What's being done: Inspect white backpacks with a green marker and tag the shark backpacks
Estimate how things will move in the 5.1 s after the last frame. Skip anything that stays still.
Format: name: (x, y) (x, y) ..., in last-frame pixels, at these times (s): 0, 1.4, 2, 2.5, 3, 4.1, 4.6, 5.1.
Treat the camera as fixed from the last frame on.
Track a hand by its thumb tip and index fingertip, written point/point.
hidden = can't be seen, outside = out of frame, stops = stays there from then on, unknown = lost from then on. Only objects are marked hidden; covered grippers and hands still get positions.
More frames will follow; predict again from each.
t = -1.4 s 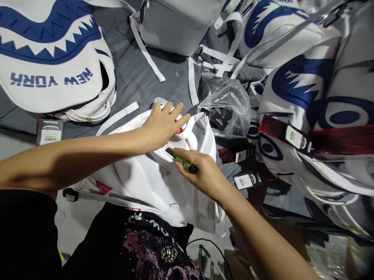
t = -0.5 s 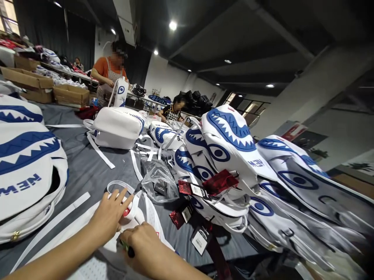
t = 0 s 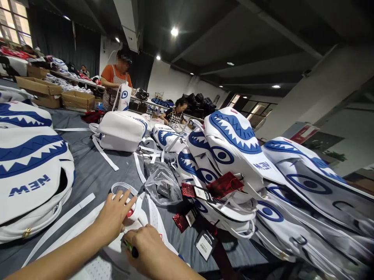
white shark backpack: (111, 250) outside outside outside outside outside outside outside
green marker: (130, 247) (133, 247) (126, 253) (123, 253) (122, 250) (122, 248) (115, 242) (116, 241)
left hand: (122, 227)/(136, 198) (124, 225)/(135, 197) (98, 241)/(126, 193) (94, 238)/(124, 195) (98, 227)/(124, 196) (99, 225)/(120, 191) (102, 224)/(120, 191) (102, 223)/(120, 191)
right hand: (127, 251)/(128, 251) (130, 249)/(130, 251) (121, 258)/(115, 253) (119, 258)/(114, 248) (119, 255)/(114, 243) (115, 249)/(111, 238) (108, 241)/(105, 229) (108, 239)/(105, 229)

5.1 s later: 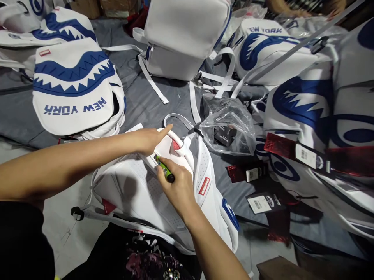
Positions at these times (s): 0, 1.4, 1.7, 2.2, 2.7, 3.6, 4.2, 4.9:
white shark backpack: (161, 194) (163, 196) (152, 190) (150, 180) (153, 184) (161, 198) (148, 179) (159, 175)
green marker: (165, 170) (164, 168) (166, 170) (165, 164) (165, 167) (165, 167) (165, 167) (178, 173)
left hand: (151, 150)/(170, 126) (152, 149)/(169, 126) (152, 158)/(170, 125) (148, 157)/(170, 125) (147, 163)/(170, 124) (150, 153)/(170, 125) (149, 158)/(170, 126) (157, 142)/(164, 128)
right hand: (157, 166)/(154, 157) (161, 168)/(156, 159) (164, 169)/(158, 161) (159, 165)/(157, 159) (161, 165)/(158, 160) (161, 165)/(157, 158) (161, 166)/(156, 160) (177, 173)/(174, 166)

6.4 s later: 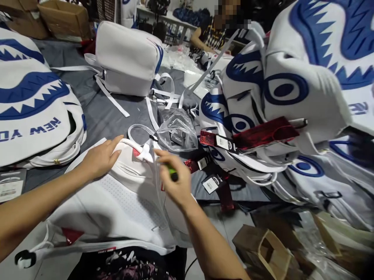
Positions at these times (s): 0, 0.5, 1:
white shark backpack: (120, 202) (131, 173) (132, 183)
left hand: (119, 150)/(121, 135) (120, 149)/(122, 139) (128, 167)/(131, 156)
right hand: (162, 164)/(157, 159) (177, 139)/(173, 138) (187, 143)/(180, 138)

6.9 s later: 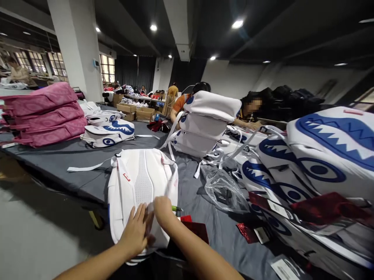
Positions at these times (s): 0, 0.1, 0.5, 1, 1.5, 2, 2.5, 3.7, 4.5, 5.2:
white shark backpack: (142, 194) (144, 194) (146, 195) (171, 234) (168, 218) (172, 221) (166, 206) (161, 191) (162, 197) (163, 206)
green marker: hidden hidden hidden (210, 233) (208, 222) (207, 224) (210, 214) (207, 205) (207, 204) (204, 211)
left hand: (152, 234)/(154, 209) (156, 241)/(157, 214) (158, 242)/(158, 219) (191, 204)/(184, 197) (183, 198)/(176, 190) (177, 185)/(171, 180) (188, 206)/(186, 197) (188, 204)/(186, 203) stops

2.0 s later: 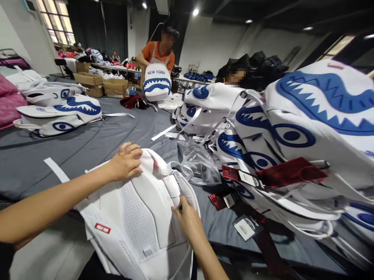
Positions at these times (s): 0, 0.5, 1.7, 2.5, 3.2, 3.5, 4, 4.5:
white shark backpack: (140, 214) (133, 198) (127, 183) (129, 190) (129, 200) (130, 203) (130, 237) (132, 223)
green marker: (180, 205) (179, 204) (178, 190) (178, 189) (176, 196) (177, 203) (149, 218) (150, 220)
left hand: (144, 174)/(138, 168) (159, 193)/(157, 184) (158, 192)/(157, 190) (159, 191)/(156, 190) (159, 192)/(157, 190) (148, 190)/(145, 181) (135, 210)/(129, 208) (143, 187)/(159, 159)
right hand: (177, 206)/(176, 200) (173, 194)/(174, 191) (167, 185)/(169, 189) (168, 184)/(170, 190) (169, 187)/(169, 192) (167, 195)/(167, 188) (145, 212)/(138, 207) (148, 209)/(142, 206)

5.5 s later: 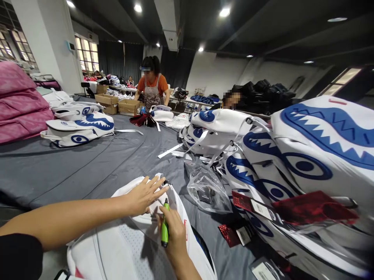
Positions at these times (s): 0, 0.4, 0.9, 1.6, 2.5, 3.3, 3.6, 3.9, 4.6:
white shark backpack: (137, 237) (138, 239) (136, 238) (147, 229) (142, 222) (140, 220) (140, 219) (140, 221) (142, 222)
green marker: (165, 224) (166, 200) (163, 195) (176, 224) (160, 218) stops
left hand: (150, 210)/(168, 187) (150, 209)/(166, 186) (147, 206)/(164, 185) (155, 207)/(165, 185) (161, 203)/(167, 185) (152, 193)/(165, 185) (155, 198)/(167, 185) (160, 205)/(168, 185) (152, 200)/(166, 185)
right hand: (161, 215)/(158, 206) (158, 209)/(165, 191) (155, 208)/(162, 188) (165, 215)/(165, 207) (155, 220)/(150, 214) stops

